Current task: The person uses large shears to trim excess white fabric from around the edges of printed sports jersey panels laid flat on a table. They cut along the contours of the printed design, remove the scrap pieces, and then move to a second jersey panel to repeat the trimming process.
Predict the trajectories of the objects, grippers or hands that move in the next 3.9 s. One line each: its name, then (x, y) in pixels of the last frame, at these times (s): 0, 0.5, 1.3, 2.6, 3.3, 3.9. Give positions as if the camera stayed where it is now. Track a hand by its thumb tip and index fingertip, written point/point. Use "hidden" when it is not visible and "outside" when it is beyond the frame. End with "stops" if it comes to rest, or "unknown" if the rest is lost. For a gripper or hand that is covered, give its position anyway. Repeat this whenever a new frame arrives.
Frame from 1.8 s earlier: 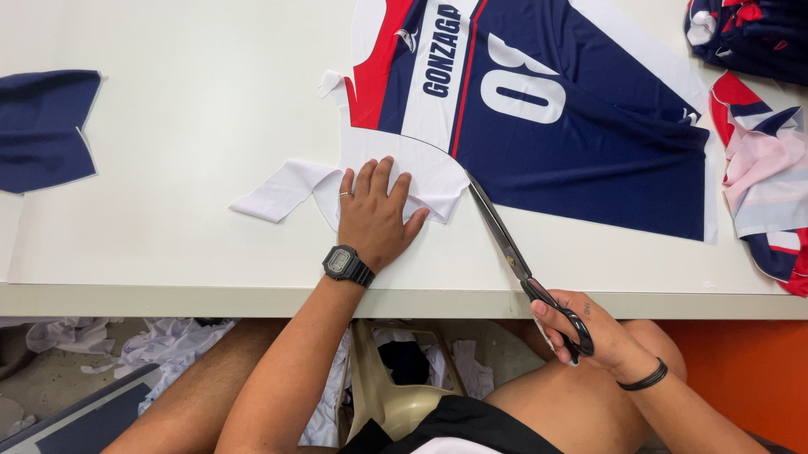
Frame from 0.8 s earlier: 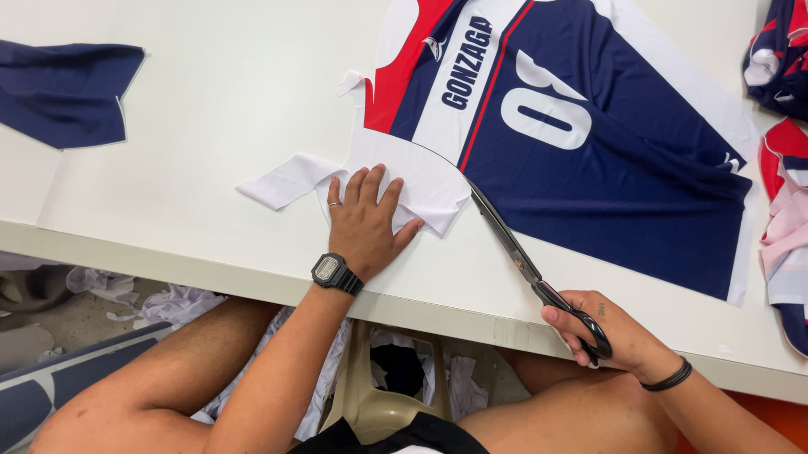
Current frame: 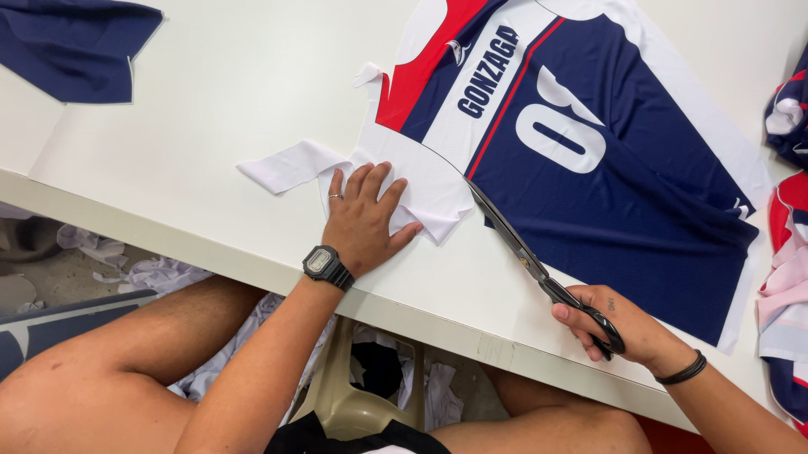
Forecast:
large black-handled shears: (544, 276) (549, 260) (553, 242) (515, 266) (514, 259) (508, 248)
navy GONZAGA 08 jersey panel: (574, 141) (574, 141) (574, 141) (577, 158) (570, 155) (570, 155)
white fabric scrap: (376, 175) (371, 175) (369, 176) (362, 141) (361, 161) (357, 164)
left hand: (417, 228)/(400, 183) (417, 229)/(399, 184) (415, 228)/(398, 184) (397, 180)/(345, 127) (398, 195)/(356, 152) (398, 196)/(355, 153)
right hand: (550, 305)/(566, 326) (560, 287)/(578, 307) (571, 273)/(595, 285) (534, 306)/(527, 313) (530, 286)/(543, 307) (524, 277)/(536, 294)

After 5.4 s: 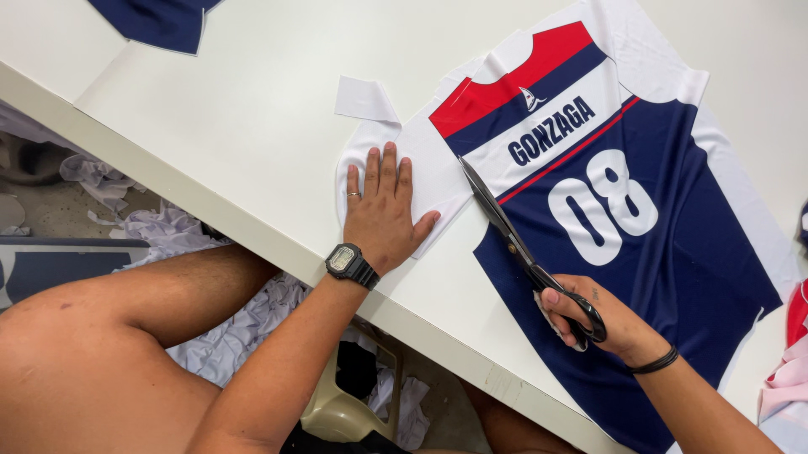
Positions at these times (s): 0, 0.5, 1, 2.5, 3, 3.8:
large black-handled shears: (526, 260) (523, 255) (516, 238) (505, 217) (502, 206) (501, 196)
right hand: (541, 287)/(552, 314) (534, 281)/(551, 307) (530, 266)/(544, 292) (520, 238)/(541, 270) (523, 224)/(537, 257) (526, 206)/(530, 240)

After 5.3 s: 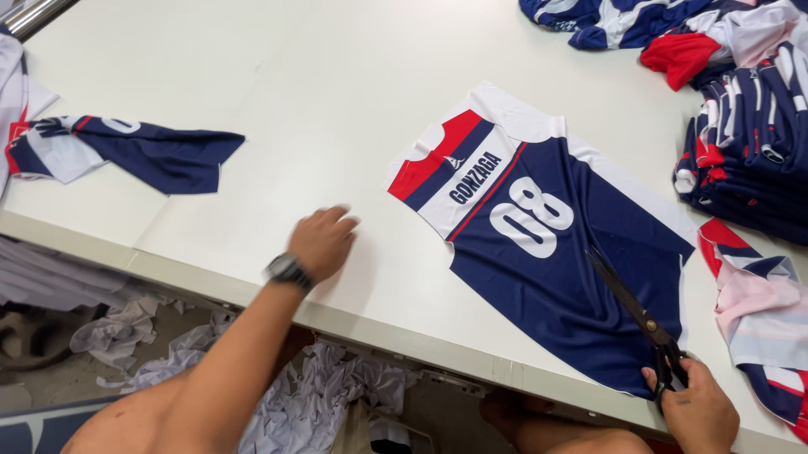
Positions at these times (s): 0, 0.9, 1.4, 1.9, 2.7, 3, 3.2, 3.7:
large black-handled shears: (651, 328) (695, 360) (656, 234) (599, 277) (446, 395) (422, 391) (415, 390) (422, 391)
navy GONZAGA 08 jersey panel: (545, 227) (542, 230) (533, 211) (499, 191) stops
left hand: (350, 236)/(351, 221) (422, 185)/(412, 155) (407, 196)/(382, 159) (304, 220)/(284, 193) (340, 309)/(344, 280) (343, 309)/(348, 280) (344, 309)/(352, 282) (347, 309)/(358, 286)
right hand: (646, 371)/(679, 367) (666, 392)/(693, 387) (644, 261)/(668, 258) unknown

